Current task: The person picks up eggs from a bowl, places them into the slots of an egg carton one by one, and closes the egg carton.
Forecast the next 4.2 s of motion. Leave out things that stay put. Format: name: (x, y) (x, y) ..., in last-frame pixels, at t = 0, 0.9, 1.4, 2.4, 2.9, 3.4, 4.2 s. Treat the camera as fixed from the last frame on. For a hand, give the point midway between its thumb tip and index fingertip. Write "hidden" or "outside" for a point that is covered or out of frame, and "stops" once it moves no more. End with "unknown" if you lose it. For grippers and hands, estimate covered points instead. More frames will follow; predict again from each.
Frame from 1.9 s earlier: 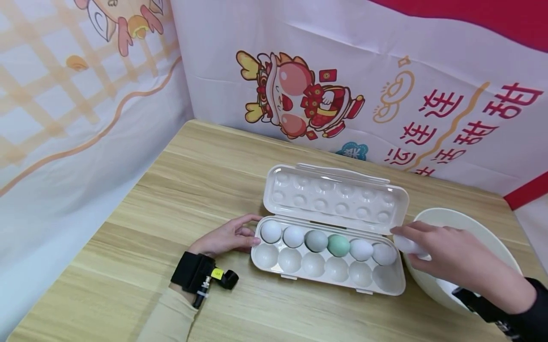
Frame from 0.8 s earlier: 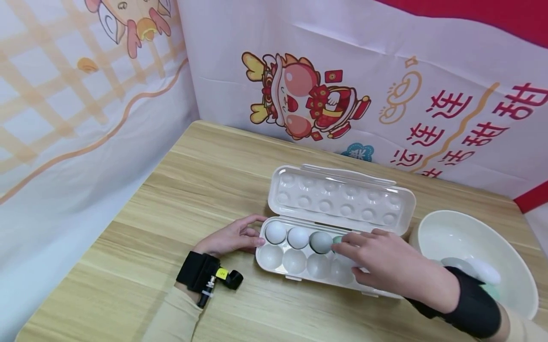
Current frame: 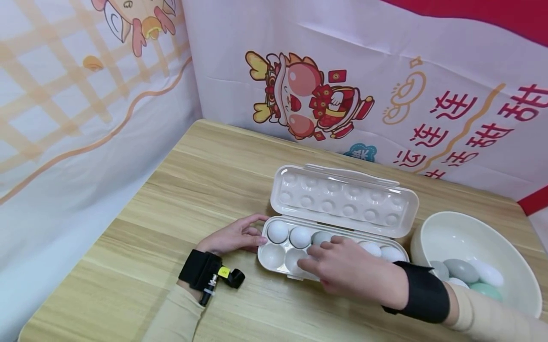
right hand: (310, 266) (275, 258) (269, 256) (269, 256) (276, 254) (312, 253) (362, 253)

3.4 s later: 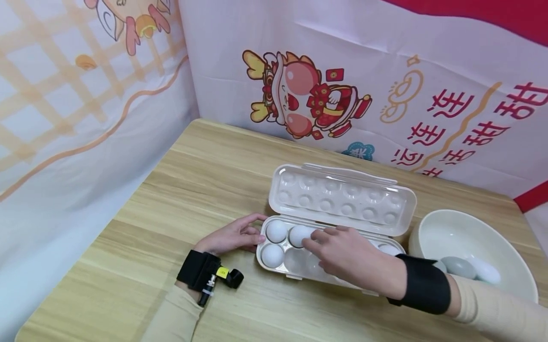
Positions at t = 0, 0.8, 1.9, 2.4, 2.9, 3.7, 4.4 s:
grey egg: (438, 267) (438, 267) (438, 267) (438, 267) (436, 265) (433, 255) (438, 245)
right hand: (310, 252) (360, 251) (431, 256) (425, 265) (426, 265) (417, 260) (422, 252)

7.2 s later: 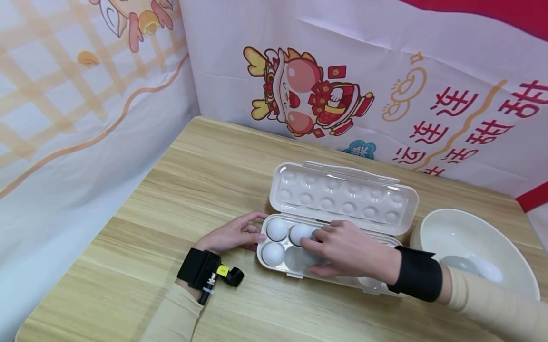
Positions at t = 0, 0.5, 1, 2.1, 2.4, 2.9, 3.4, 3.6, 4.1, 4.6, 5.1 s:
grey egg: (313, 255) (298, 254) stops
right hand: (305, 259) (292, 256) (285, 256) (289, 242) (306, 232) (341, 223) (389, 212) (414, 216) (437, 237) (432, 256) (436, 262)

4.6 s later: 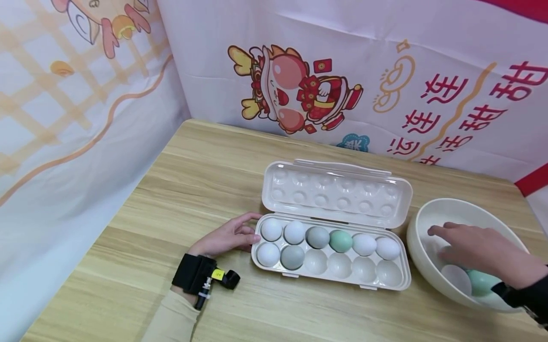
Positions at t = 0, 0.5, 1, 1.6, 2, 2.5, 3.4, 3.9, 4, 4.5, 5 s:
grey egg: (454, 256) (455, 253) (454, 252) (450, 249) (436, 246) (437, 240) (439, 230) (424, 230) (420, 230) (393, 235) (373, 247)
right hand: (429, 248) (434, 254) (440, 250) (436, 251) (425, 251) (422, 247) (424, 236) (410, 238) (405, 238) (378, 242) (362, 252)

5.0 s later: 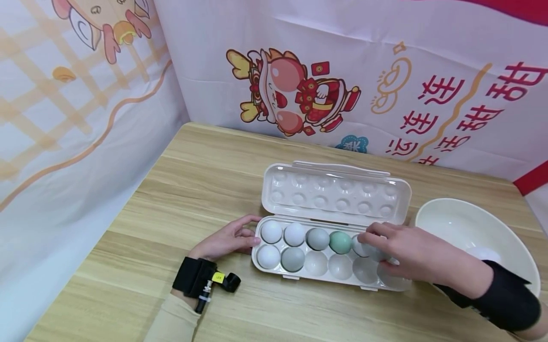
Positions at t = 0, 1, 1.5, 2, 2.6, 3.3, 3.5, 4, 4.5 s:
grey egg: (373, 248) (332, 259) (316, 261) stops
right hand: (363, 253) (325, 263) (309, 259) (310, 261) (310, 260) (316, 255) (325, 254) (347, 248) (364, 245)

